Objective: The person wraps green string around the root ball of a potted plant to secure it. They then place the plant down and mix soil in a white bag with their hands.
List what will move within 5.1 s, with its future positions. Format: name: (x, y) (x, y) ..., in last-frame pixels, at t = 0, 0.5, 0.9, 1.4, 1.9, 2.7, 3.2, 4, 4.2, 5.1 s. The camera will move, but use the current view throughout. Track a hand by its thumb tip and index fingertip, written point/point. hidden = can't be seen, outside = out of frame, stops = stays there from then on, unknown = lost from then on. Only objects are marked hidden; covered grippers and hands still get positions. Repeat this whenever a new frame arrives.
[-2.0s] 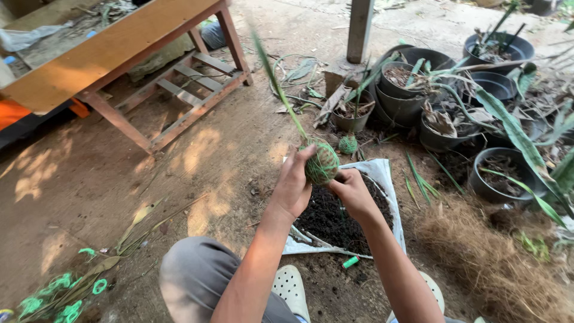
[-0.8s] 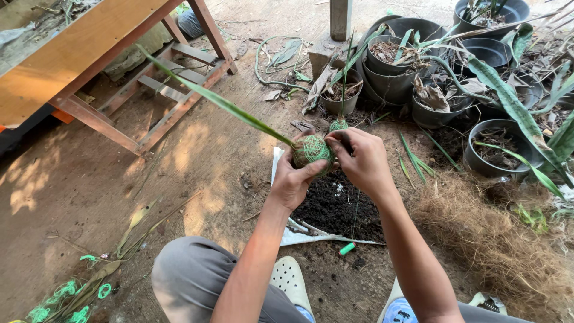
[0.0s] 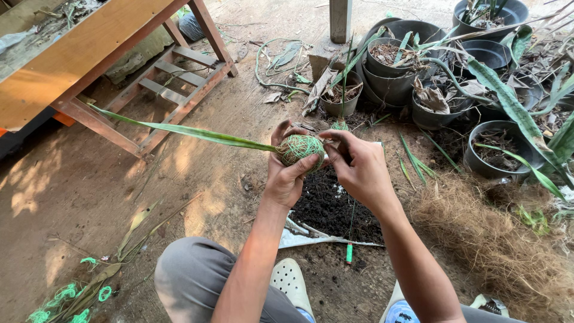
long-leaf plant with string-wrapped root ball: (301, 152) (288, 139) (295, 150) (315, 150) (308, 158) (305, 124) (267, 121) (296, 133) (301, 132) (310, 141)
left hand: (312, 159)/(290, 122) (294, 144)/(272, 119) (303, 143)/(289, 137) (315, 168)/(307, 133) (325, 168)/(297, 138) (320, 151)/(289, 97) (256, 120)/(268, 88) (298, 139)/(296, 111) (301, 137)/(295, 114) (326, 151)/(311, 125)
right hand: (328, 149)/(323, 135) (318, 168)/(315, 156) (316, 169)/(316, 158) (338, 158)/(338, 150) (331, 165)/(331, 152) (327, 147)/(325, 144) (355, 140)/(351, 142) (320, 156)/(330, 128) (322, 150)/(326, 146) (350, 130)/(343, 126)

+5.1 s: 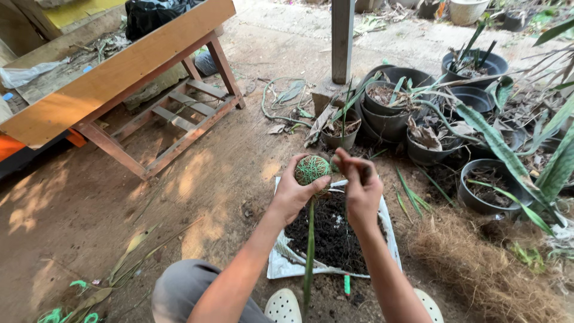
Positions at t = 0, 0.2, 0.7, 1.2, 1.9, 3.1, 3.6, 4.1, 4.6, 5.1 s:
long-leaf plant with string-wrapped root ball: (312, 171) (308, 171) (264, 154) (308, 157) (322, 168) (331, 134) (313, 128) (281, 126) (309, 134) (320, 141)
left hand: (327, 181)/(313, 158) (321, 176)/(308, 156) (276, 162)/(270, 136) (305, 156)/(301, 138) (305, 148)/(317, 171) (331, 147)/(317, 110) (307, 140)/(305, 123) (281, 138)/(272, 110) (301, 147)/(294, 113) (312, 154)/(312, 123)
right hand: (349, 163)/(343, 159) (334, 178)/(331, 168) (426, 172)/(425, 166) (331, 176)/(332, 143) (331, 169)/(327, 155) (353, 156)/(357, 124) (319, 150)/(328, 112) (360, 293)/(349, 291) (320, 174)/(333, 120) (326, 175)/(342, 114)

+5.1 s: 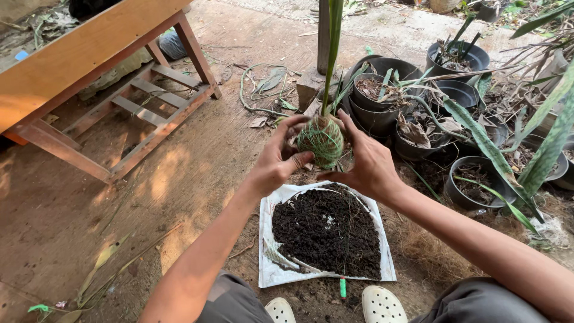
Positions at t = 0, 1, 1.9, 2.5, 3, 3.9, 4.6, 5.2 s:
long-leaf plant with string-wrapped root ball: (320, 142) (320, 142) (324, 150) (326, 150) (324, 149) (320, 155) stops
left hand: (313, 158)/(313, 122) (310, 161)/(310, 121) (321, 165)/(329, 129) (319, 162)/(329, 128) (333, 160)/(326, 126) (317, 138)/(323, 134) (321, 142)/(323, 136) (320, 144)/(322, 137)
right hand: (324, 178)/(343, 113) (336, 151)/(343, 110) (337, 151)/(344, 145) (343, 141)/(345, 129) (347, 137)/(339, 128) (329, 152)/(335, 135) (337, 146)/(335, 140) (336, 145)/(333, 134)

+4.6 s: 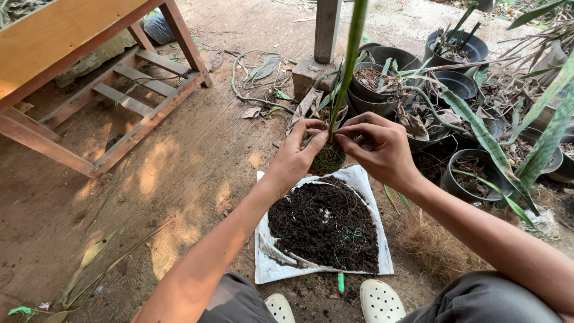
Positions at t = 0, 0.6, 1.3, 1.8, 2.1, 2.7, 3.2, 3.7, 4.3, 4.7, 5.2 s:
right hand: (341, 140)/(339, 133) (340, 139)/(337, 126) (351, 149)/(339, 137) (339, 132)/(346, 122) (331, 152)/(331, 133) (338, 147)/(336, 134) (338, 135)/(334, 133) (337, 140)/(333, 126) (345, 142)/(346, 138) (337, 139)/(337, 135) (331, 145)/(331, 132)

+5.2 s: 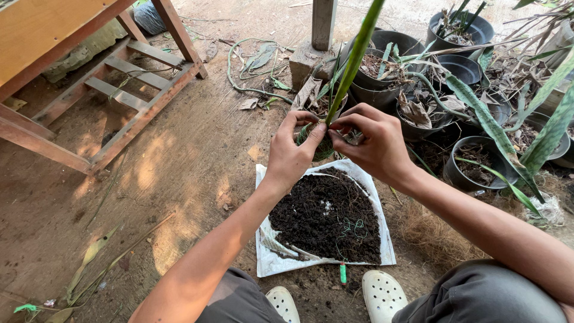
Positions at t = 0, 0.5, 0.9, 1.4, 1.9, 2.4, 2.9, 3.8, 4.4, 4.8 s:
long-leaf plant with string-wrapped root ball: (318, 140) (325, 144) (326, 147) (321, 145) (320, 142) (327, 139) (325, 143) (323, 143) (327, 138) (350, 121)
left hand: (322, 127)/(315, 120) (324, 134)/(323, 124) (324, 130)/(321, 124) (324, 130)/(318, 122) (328, 143)/(319, 126) (325, 136)/(322, 122) (320, 130)/(321, 122) (316, 121)/(318, 119) (318, 120)/(314, 107) (355, 121)/(339, 105)
right hand: (332, 138)/(332, 125) (345, 140)/(346, 132) (343, 148)/(339, 129) (339, 154)/(332, 131) (333, 139)/(335, 132) (334, 131)/(336, 122) (333, 149)/(336, 133) (328, 149)/(329, 125) (333, 141)/(338, 114) (353, 148)/(367, 102)

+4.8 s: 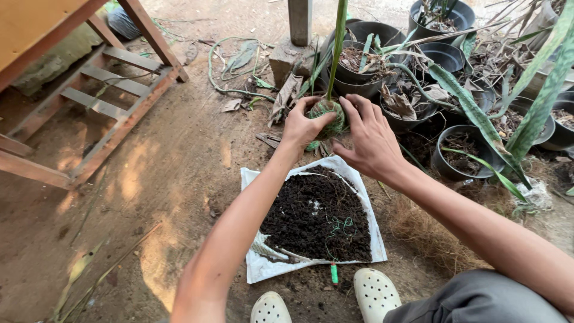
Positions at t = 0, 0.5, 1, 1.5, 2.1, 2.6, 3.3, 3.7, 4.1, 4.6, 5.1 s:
long-leaf plant with string-wrapped root ball: (326, 118) (292, 144) stops
small spool of green string: (334, 274) (334, 274) (334, 274) (334, 274) (334, 274) (334, 274) (334, 274) (334, 274) (337, 272) (300, 212) (285, 197)
left hand: (334, 116)/(318, 100) (300, 156)/(285, 139) (299, 148)/(282, 137) (301, 154)/(287, 135) (302, 157)/(282, 136) (274, 167)/(271, 161) (317, 233)/(313, 225) (322, 262)/(313, 262) (340, 278)/(331, 270) (300, 213)/(301, 205) (285, 200)/(279, 198)
right hand: (333, 145)/(343, 96) (359, 231)/(347, 208) (389, 244)/(377, 228) (391, 243)/(381, 229) (390, 247)/(378, 231) (384, 269)/(375, 248) (399, 203)/(395, 192) (343, 239)/(346, 235) (340, 233)/(342, 232) (312, 219)/(305, 209) (319, 214)/(316, 209)

